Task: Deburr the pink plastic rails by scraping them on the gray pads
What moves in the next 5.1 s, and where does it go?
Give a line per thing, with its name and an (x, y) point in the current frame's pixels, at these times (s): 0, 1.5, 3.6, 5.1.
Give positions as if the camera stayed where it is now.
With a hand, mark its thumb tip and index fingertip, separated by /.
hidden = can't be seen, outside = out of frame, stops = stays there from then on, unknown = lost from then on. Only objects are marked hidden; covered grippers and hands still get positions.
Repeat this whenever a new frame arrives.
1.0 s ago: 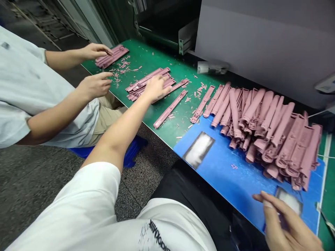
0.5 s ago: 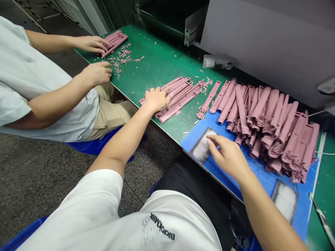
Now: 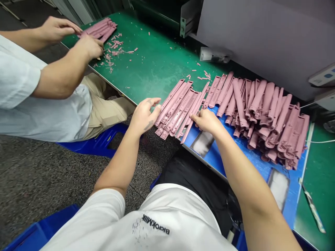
pink plastic rail: hidden (195, 98) (274, 150) (213, 128)
pink plastic rail: hidden (302, 193) hidden outside
left hand: (159, 107)/(161, 100) (227, 118)/(215, 123) (261, 153)/(226, 150) (245, 138)/(204, 140)
right hand: (190, 116)/(195, 125) (286, 181)/(285, 180) unknown

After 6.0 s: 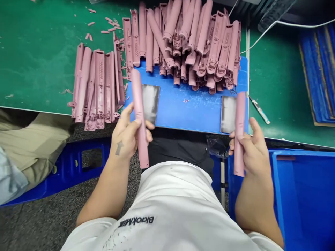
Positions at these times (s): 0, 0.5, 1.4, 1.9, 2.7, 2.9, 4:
pink plastic rail: (140, 119) (100, 99) (96, 41) (132, 33) (132, 33) (131, 23) (101, 24)
pink plastic rail: (240, 134) (264, 114) (328, 89) (298, 63) (292, 70) (298, 60) (309, 77)
left hand: (144, 116)/(144, 110) (145, 92)/(136, 96) (145, 61)/(133, 84) (147, 55)/(137, 72) (146, 30)/(141, 58) (142, 42)/(140, 65) (131, 42)/(133, 82)
right hand: (239, 138)/(247, 122) (257, 113)/(264, 115) (301, 77)/(271, 105) (280, 69)/(265, 96) (280, 60)/(265, 83) (293, 57)/(266, 89) (294, 76)/(264, 102)

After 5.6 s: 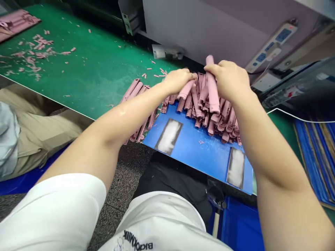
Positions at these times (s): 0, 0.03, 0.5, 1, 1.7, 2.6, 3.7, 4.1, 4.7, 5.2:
pink plastic rail: (198, 92) (198, 92) (198, 92) (177, 87) (150, 80) (215, 142) (238, 163) (235, 162) (221, 139) (237, 186)
pink plastic rail: hidden hidden hidden hidden hidden hidden (123, 115) (129, 113) (184, 156) (207, 161)
pink plastic rail: (170, 89) (170, 89) (170, 89) (166, 89) (161, 90) stops
left hand: (193, 84)/(196, 81) (193, 84)/(196, 82) (152, 94)/(155, 90) (109, 93)/(111, 89) (103, 90)/(107, 88) (179, 176)/(179, 181) (121, 114)/(123, 107) (123, 114)/(126, 114) (148, 158)/(149, 161) (165, 158)/(168, 155)
right hand: (209, 73)/(210, 71) (206, 72)/(206, 72) (192, 87)/(197, 84) unknown

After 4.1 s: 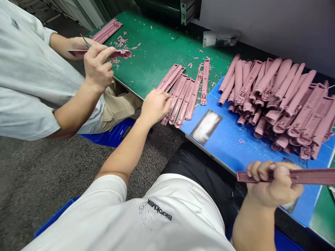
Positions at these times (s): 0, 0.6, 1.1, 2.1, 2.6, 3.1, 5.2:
pink plastic rail: (293, 176) (279, 141) (293, 204) outside outside outside hidden
pink plastic rail: (173, 100) (223, 150) (253, 162) (212, 89) (191, 88) (221, 79) (237, 87)
left hand: (169, 100)/(170, 100) (188, 141)/(186, 144) (206, 144)/(204, 145) (241, 93)/(210, 112) (230, 85)/(208, 108) (225, 87)/(206, 111) (259, 92)/(223, 108)
right hand: (272, 167)/(272, 172) (243, 155)/(248, 144) (266, 185)/(264, 192) outside outside outside unknown

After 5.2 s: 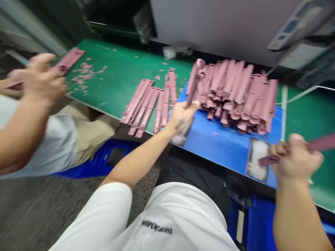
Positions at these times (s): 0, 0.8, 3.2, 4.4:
pink plastic rail: (193, 85) (185, 74) hidden (169, 91)
left hand: (210, 86)/(190, 105) (198, 82)/(183, 103) unknown

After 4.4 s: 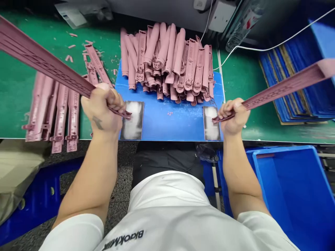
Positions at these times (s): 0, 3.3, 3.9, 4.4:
pink plastic rail: (272, 93) (259, 76) (279, 145) (277, 163)
pink plastic rail: (60, 73) (78, 31) (44, 129) (59, 163)
left hand: (112, 76)/(107, 99) (117, 57)/(116, 93) (121, 98)/(112, 121) (120, 120)/(113, 140)
right hand: (240, 96)/(236, 108) (240, 75)/(235, 104) (238, 113)/(231, 133) (232, 128)/(223, 140)

